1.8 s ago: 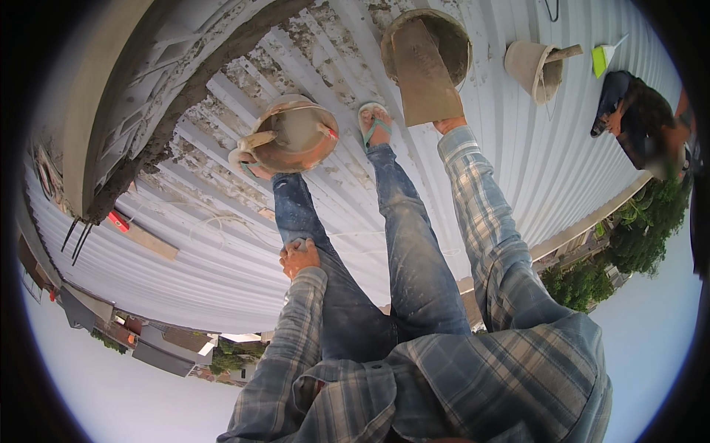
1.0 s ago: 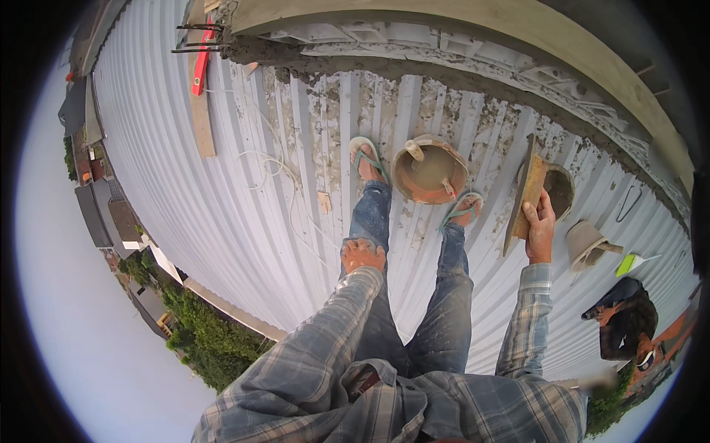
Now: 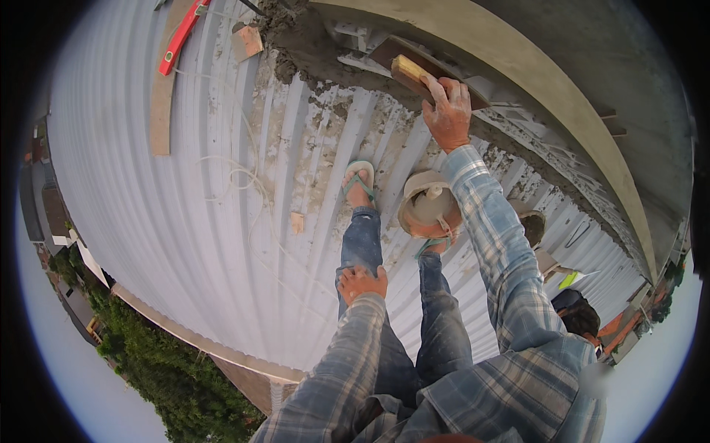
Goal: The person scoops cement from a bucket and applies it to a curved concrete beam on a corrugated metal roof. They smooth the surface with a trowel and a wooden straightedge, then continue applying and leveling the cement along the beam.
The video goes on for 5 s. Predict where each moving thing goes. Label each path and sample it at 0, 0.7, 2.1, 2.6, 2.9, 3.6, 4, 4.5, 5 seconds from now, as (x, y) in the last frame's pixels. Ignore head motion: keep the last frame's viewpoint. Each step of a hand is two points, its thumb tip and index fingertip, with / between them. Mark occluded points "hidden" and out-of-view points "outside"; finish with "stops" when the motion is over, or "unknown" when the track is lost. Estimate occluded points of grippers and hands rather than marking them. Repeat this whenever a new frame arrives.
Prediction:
wooden plastering float: (425, 75) (465, 22) (497, 19) (587, 70) (497, 218) (389, 45) (525, 126) (460, 72) (477, 76)
left hand: (381, 270)/(358, 271) (384, 271)/(364, 274) (380, 257)/(363, 261) (374, 247)/(359, 244) (448, 193)/(470, 189) (360, 29)/(347, 35) (508, 112)/(484, 109) (451, 57)/(419, 62) (455, 58)/(425, 65)
right hand: (427, 102)/(425, 77) (489, 36)/(483, 5) (515, 31)/outside (588, 77)/(583, 43) (494, 191)/(466, 188) (514, 260)/(513, 253) (527, 259)/(530, 248) (532, 245)/(532, 239) (534, 243)/(534, 238)

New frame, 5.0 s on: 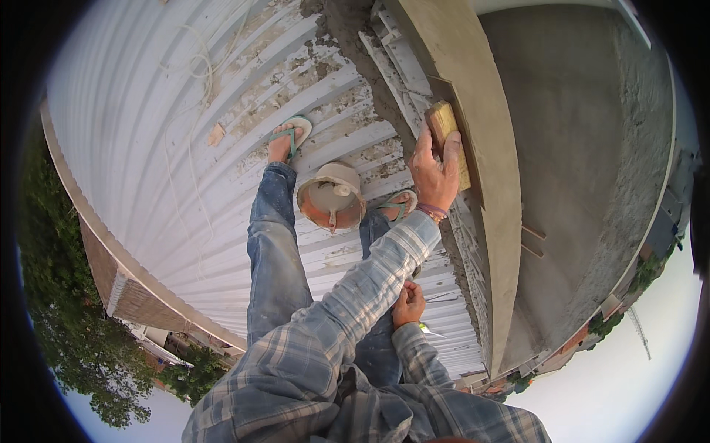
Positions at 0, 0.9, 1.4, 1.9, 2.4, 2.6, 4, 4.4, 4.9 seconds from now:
wooden plastering float: (453, 142) (422, 51) (373, 225) (329, 211) (307, 199) (378, 81) (462, 155) (454, 142) (459, 210)
left hand: (450, 117)/(423, 99) (428, 54)/(401, 45) (366, 212)/(355, 205) (326, 215)/(316, 215) (306, 185)/(289, 174) (370, 79)/(348, 61) (458, 147)/(430, 120) (453, 134)/(425, 111) (454, 206)/(437, 181)
right hand: (399, 286)/(402, 282) (398, 286)/(401, 283) (393, 290)/(396, 287) (386, 304)/(386, 302) (387, 289)/(388, 288) (391, 287)/(392, 287) (406, 286)/(407, 283) (407, 286)/(408, 283) (401, 280)/(403, 277)

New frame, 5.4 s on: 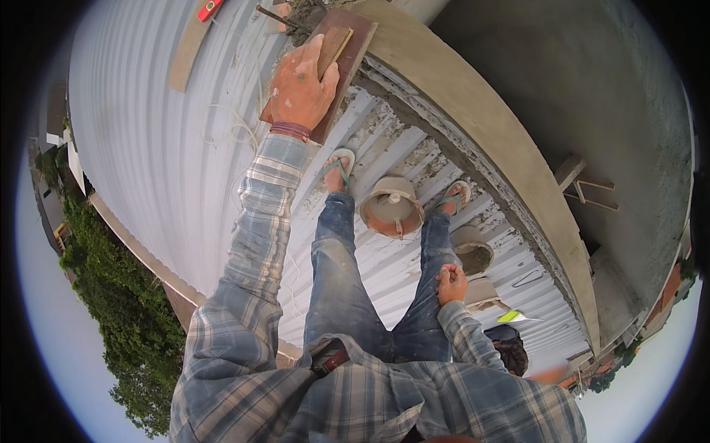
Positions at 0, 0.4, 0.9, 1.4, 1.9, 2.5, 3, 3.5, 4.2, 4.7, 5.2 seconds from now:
wooden plastering float: (327, 66) (370, 57) (383, 67) (402, 53) (417, 50) (408, 79) (401, 72) (380, 46) (491, 64) (365, 170) (380, 84)
left hand: (336, 67)/(321, 39) (379, 49)/(366, 23) (391, 63)/(386, 33) (397, 44)/(397, 12) (421, 32)/(419, 1) (419, 75)/(422, 46) (406, 70)/(407, 41) (385, 41)/(377, 13) (479, 62)/(458, 24) (358, 164)/(333, 156) (367, 72)/(353, 66)

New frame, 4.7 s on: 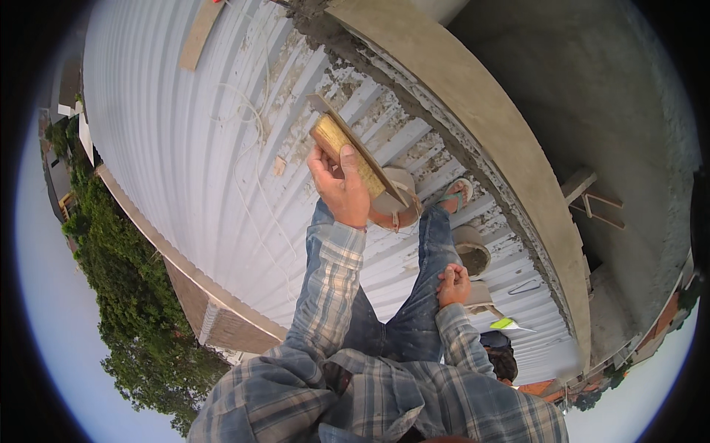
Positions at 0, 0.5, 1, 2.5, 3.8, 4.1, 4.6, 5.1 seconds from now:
wooden plastering float: (355, 155) (379, 69) (496, 199) (467, 131) (473, 131) (408, 212) (407, 218) (414, 208)
left hand: (346, 147)/(324, 138) (365, 56)/(354, 49) (489, 184)/(473, 172) (462, 124)/(439, 113) (472, 141)/(455, 126) (402, 211)/(395, 209) (383, 205)/(381, 207) (402, 202)/(410, 194)
right hand: (448, 267)/(448, 266) (447, 270)/(447, 270) (455, 275)/(457, 271) (482, 256)/(482, 255) (486, 245)/(487, 242) (486, 248)/(488, 249) (478, 261)/(478, 264) (479, 254)/(479, 257)

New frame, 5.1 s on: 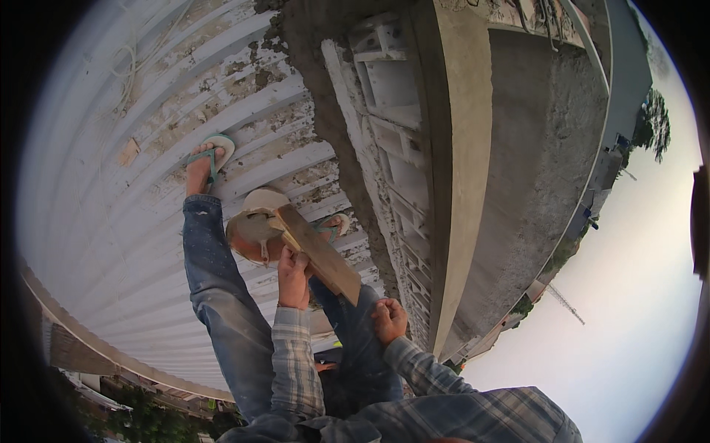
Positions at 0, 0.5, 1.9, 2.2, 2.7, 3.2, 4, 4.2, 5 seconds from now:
wooden plastering float: (316, 255) (429, 82) (448, 177) (434, 133) (440, 176) (439, 175) (304, 236) (283, 302) (500, 200)
left hand: (305, 247)/(308, 235) (433, 95)/(403, 67) (452, 190)/(426, 162) (440, 140)/(410, 113) (444, 178)/(415, 151) (443, 166)/(413, 137) (304, 237)/(295, 211) (281, 306)/(287, 262) (223, 301)/(179, 273)
right hand: (380, 301)/(377, 303) (380, 303)/(376, 304) (386, 304)/(383, 302) (385, 302)/(382, 301) (383, 299)/(381, 297) (383, 299)/(380, 299) (358, 307)/(356, 300) (320, 294)/(300, 282) (506, 217)/(522, 199)

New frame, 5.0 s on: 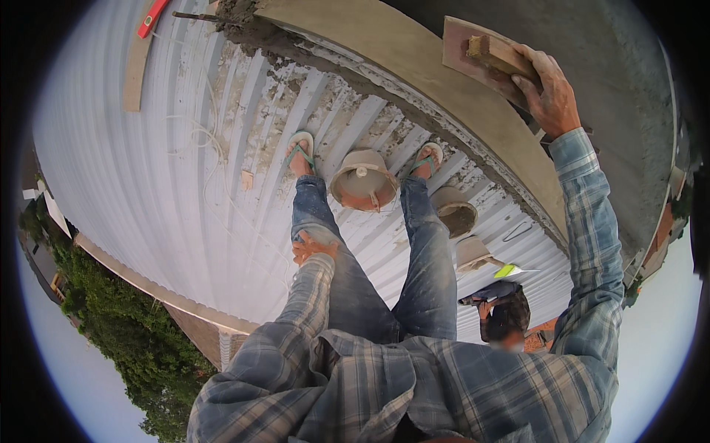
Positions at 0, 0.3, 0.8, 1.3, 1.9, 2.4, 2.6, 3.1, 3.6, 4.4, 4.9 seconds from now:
wooden plastering float: (496, 62) (412, 90) (407, 81) (383, 68) (373, 28) outside (348, 8) (325, 12) (320, 15) (354, 9) (396, 36)
right hand: (520, 77)/(520, 47) (446, 96)/(417, 72) (444, 81)/(422, 56) (419, 65)/(393, 40) (400, 33)/(374, 10) outside (383, 5)/outside (360, 2)/outside (365, 21)/outside (373, 9)/outside (418, 45)/(397, 21)

